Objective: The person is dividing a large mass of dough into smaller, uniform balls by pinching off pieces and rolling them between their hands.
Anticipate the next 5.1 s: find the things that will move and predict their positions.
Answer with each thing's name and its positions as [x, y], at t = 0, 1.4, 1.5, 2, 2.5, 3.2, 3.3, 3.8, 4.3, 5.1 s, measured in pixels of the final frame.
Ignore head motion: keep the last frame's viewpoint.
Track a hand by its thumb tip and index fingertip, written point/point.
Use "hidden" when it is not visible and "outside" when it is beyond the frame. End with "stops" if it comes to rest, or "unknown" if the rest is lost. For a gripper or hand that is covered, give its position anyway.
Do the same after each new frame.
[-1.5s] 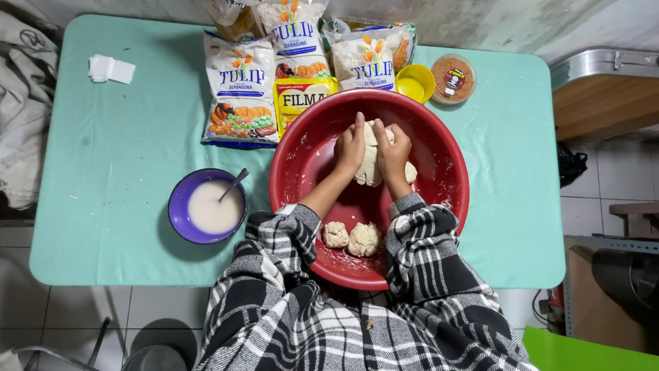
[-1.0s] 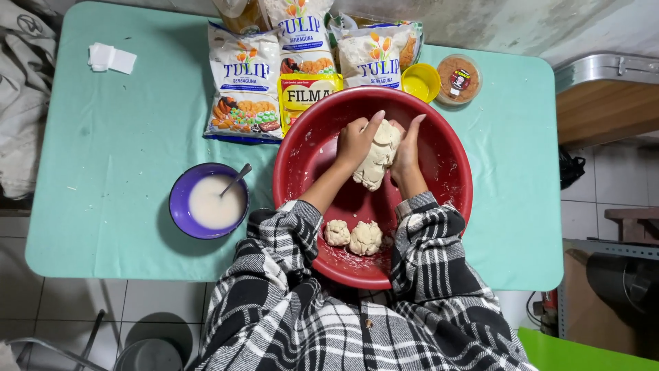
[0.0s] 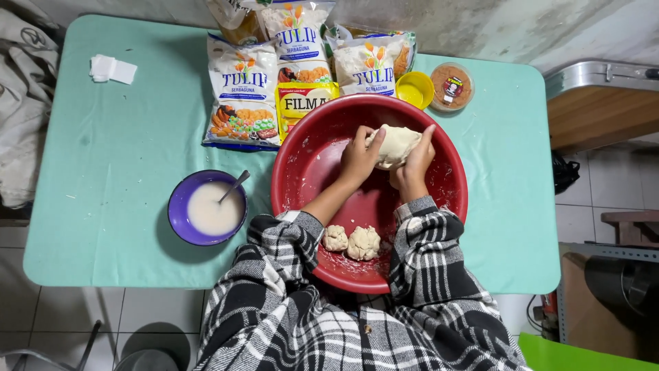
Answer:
large mass of dough: [394, 146] [376, 148] [377, 148] [372, 148] [371, 148] [371, 151] [372, 151] [372, 150] [365, 151] [385, 138]
left hand: [384, 129]/[376, 136] [386, 139]/[370, 130] [380, 138]/[369, 130] [381, 132]/[373, 126] [373, 129]/[366, 129] [383, 139]/[374, 133] [383, 141]/[374, 132] [385, 140]/[375, 131] [376, 118]/[366, 130] [393, 139]/[382, 121]
right hand: [431, 122]/[410, 131] [405, 120]/[384, 128] [405, 119]/[385, 129] [380, 130]/[381, 122] [378, 131]/[379, 128] [386, 138]/[380, 127] [386, 137]/[380, 127] [389, 135]/[379, 127] [384, 122]/[375, 122] [415, 111]/[405, 126]

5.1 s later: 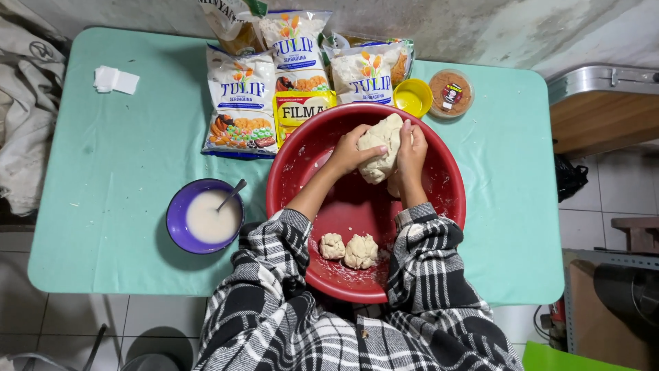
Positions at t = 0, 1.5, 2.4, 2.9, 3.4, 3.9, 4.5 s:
large mass of dough: [380, 148] [376, 154] [369, 154] [368, 156] [368, 157] [359, 156] [381, 148]
left hand: [388, 149]/[378, 131] [377, 145]/[368, 125] [369, 142]/[367, 132] [371, 154]/[367, 141] [368, 135]/[362, 135] [357, 121]/[362, 135] [384, 145]/[376, 132]
right hand: [409, 121]/[399, 136] [410, 126]/[387, 116] [375, 138]/[372, 135] [368, 140]/[368, 152] [382, 131]/[372, 142] [352, 151]/[370, 141] [403, 121]/[389, 129]

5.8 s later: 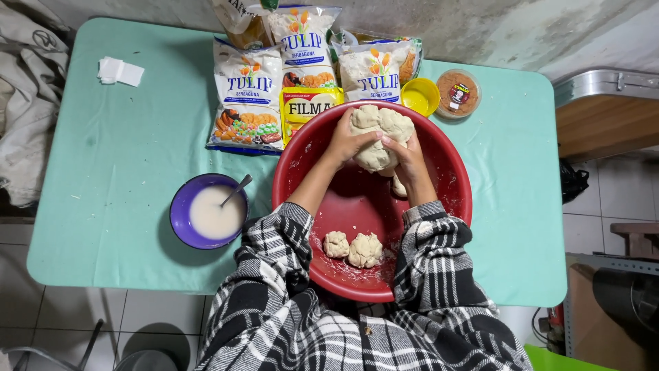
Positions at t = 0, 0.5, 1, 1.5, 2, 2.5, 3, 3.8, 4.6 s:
large mass of dough: [379, 138] [378, 158] [380, 167] [372, 166] [394, 143] [374, 147] [371, 142] stops
left hand: [387, 136]/[371, 114] [390, 151]/[388, 111] [394, 161]/[388, 140] [375, 140]/[377, 137] [389, 128]/[382, 135] [367, 116]/[358, 137] [364, 110]/[354, 133] [363, 111]/[353, 131] [355, 104]/[356, 118]
right hand: [379, 137]/[393, 115] [391, 140]/[387, 120] [397, 127]/[388, 139] [379, 132]/[381, 144] [433, 118]/[406, 129] [384, 126]/[403, 126] [398, 122]/[396, 126] [394, 122]/[393, 126] [406, 125]/[403, 131]

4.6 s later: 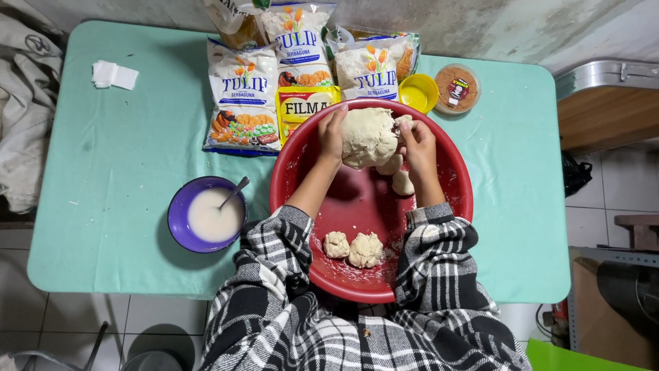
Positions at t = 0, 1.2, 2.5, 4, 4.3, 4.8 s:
large mass of dough: [369, 137] [374, 156] stops
left hand: [351, 103]/[353, 116] [380, 127]/[366, 142] [385, 142]/[376, 135] [377, 123]/[368, 138] [374, 120]/[370, 130] [389, 138]/[379, 123]
right hand: [404, 122]/[402, 128] [401, 120]/[387, 145] [416, 114]/[398, 115] [412, 118]/[398, 113] [389, 122]/[384, 140] [403, 118]/[390, 139]

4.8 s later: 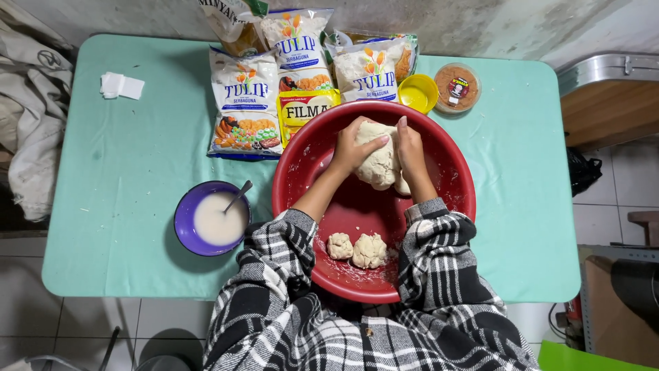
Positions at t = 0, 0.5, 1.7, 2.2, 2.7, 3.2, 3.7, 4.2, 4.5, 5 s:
large mass of dough: [378, 155] [375, 157] [376, 159] [374, 160] [374, 159] [370, 156] [367, 157] [364, 163] [365, 189] [355, 195]
left hand: [389, 139]/[380, 125] [371, 123]/[376, 125] [375, 131]/[378, 129] [373, 136]/[376, 132] [369, 137]/[378, 132] [367, 137]/[373, 131] [366, 136]/[369, 132] [372, 137]/[369, 145] [380, 166]/[374, 171] [381, 167]/[376, 165]
right hand: [404, 119]/[392, 141] [370, 139]/[378, 136] [385, 135]/[380, 138] [381, 136]/[377, 142] [384, 133]/[379, 141] [367, 153]/[371, 142] [362, 157]/[367, 148] [357, 171]/[361, 154] [384, 168]/[383, 157] [403, 131]/[400, 132]

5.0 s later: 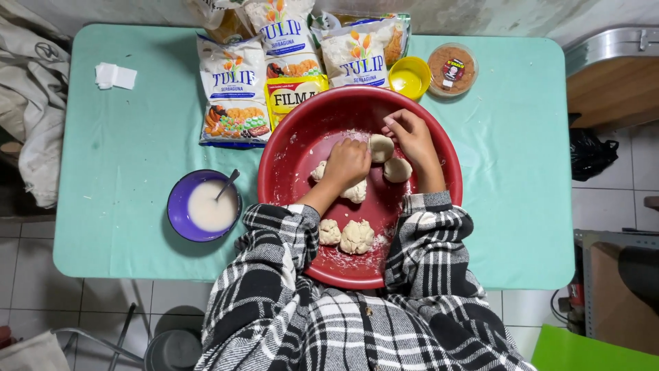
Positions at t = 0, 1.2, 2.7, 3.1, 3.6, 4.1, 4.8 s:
large mass of dough: [343, 182] [346, 177] [347, 196] [348, 195] [343, 192] [348, 197] [353, 182]
left hand: [368, 155]/[364, 152] [370, 136]/[364, 144] [320, 185]/[326, 166] [318, 189]/[322, 172] [331, 204]/[323, 185] [348, 210]/[330, 189] [341, 196]/[342, 165]
right hand: [387, 118]/[384, 120] [345, 180]/[364, 175] [324, 166]/[338, 163] [329, 155]/[338, 161] [329, 142]/[337, 153] [335, 182]/[340, 172] [351, 167]/[366, 170]

